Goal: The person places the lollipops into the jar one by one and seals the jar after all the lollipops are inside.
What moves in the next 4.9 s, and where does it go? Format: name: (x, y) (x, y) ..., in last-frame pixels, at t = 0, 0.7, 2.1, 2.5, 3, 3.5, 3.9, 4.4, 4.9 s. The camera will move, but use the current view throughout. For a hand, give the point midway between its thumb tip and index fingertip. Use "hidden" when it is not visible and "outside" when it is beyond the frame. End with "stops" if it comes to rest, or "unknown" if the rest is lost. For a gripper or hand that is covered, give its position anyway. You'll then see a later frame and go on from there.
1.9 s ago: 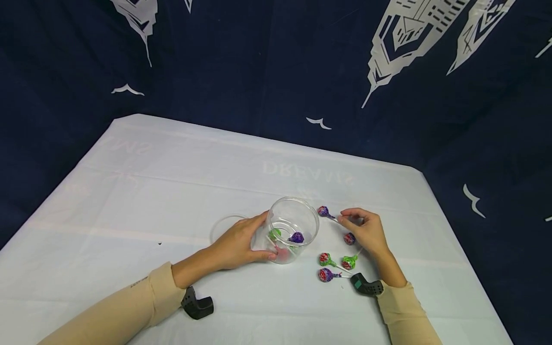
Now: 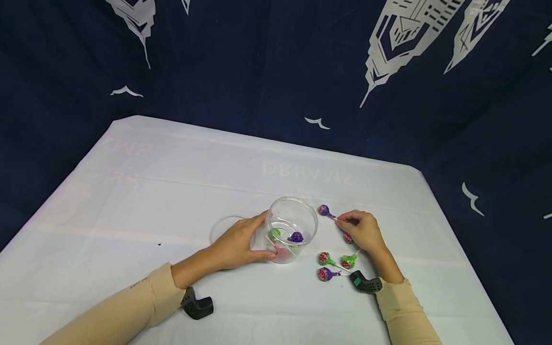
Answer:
purple-wrapped lollipop: (326, 211) (327, 210) (330, 205) (330, 205) (328, 206) (329, 208) (322, 213) (309, 219) (287, 235)
right hand: (344, 222) (347, 219) (352, 213) (353, 212) (351, 211) (354, 211) (348, 215) (333, 217) (336, 216)

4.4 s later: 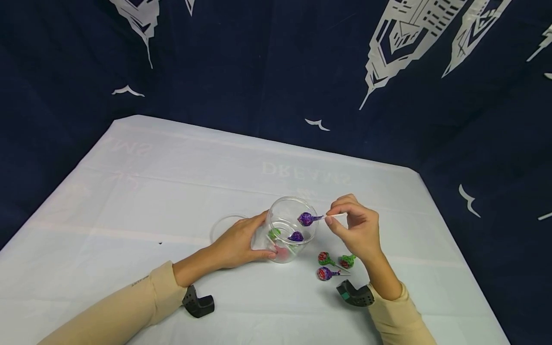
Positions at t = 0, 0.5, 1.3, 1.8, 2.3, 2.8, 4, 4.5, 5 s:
purple-wrapped lollipop: (309, 218) (287, 235) stops
right hand: (333, 217) (336, 215) (346, 217) (357, 217) (363, 226) (366, 230) stops

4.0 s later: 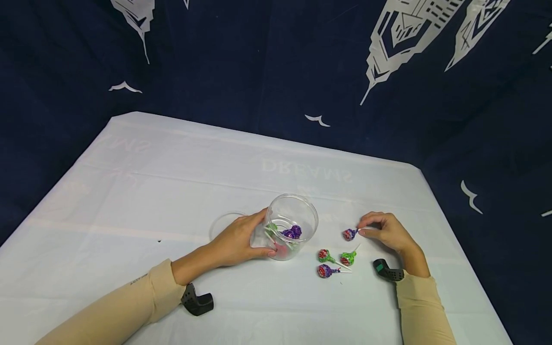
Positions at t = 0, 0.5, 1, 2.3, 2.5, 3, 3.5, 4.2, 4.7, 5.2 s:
purple-wrapped lollipop: (350, 233) (350, 233) (349, 233) (345, 217) (343, 216) (339, 210) (331, 211) (307, 223) (283, 228) (283, 228)
right hand: (363, 230) (365, 232) (366, 231) (364, 217) (364, 216) (362, 211) (355, 212) (334, 218) (335, 217) (337, 224)

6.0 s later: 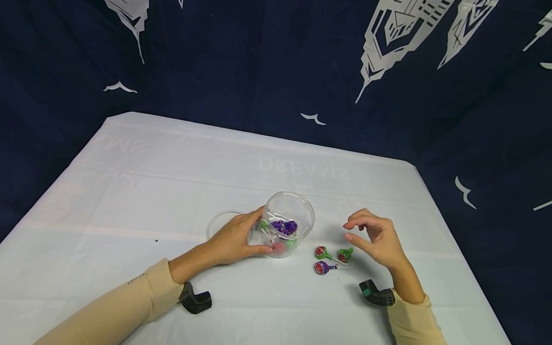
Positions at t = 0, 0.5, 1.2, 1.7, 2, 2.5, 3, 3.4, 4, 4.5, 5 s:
green-wrapped lollipop: (345, 255) (345, 255) (345, 255) (345, 255) (345, 254) (343, 252) (342, 246) (342, 237) (343, 229) (343, 223) (341, 222)
right hand: (351, 234) (357, 242) (357, 239) (359, 242) (358, 247) (359, 248) (360, 244) (360, 239) (363, 231) (366, 226) (364, 222)

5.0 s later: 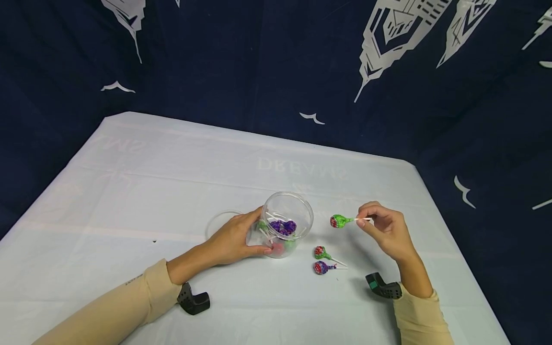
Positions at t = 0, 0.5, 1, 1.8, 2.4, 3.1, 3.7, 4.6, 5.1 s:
green-wrapped lollipop: (340, 221) (335, 216) (320, 212) (290, 231) stops
right hand: (363, 222) (358, 215) (344, 205) (332, 207) (340, 220) (349, 237) (343, 254) (340, 263) (341, 263)

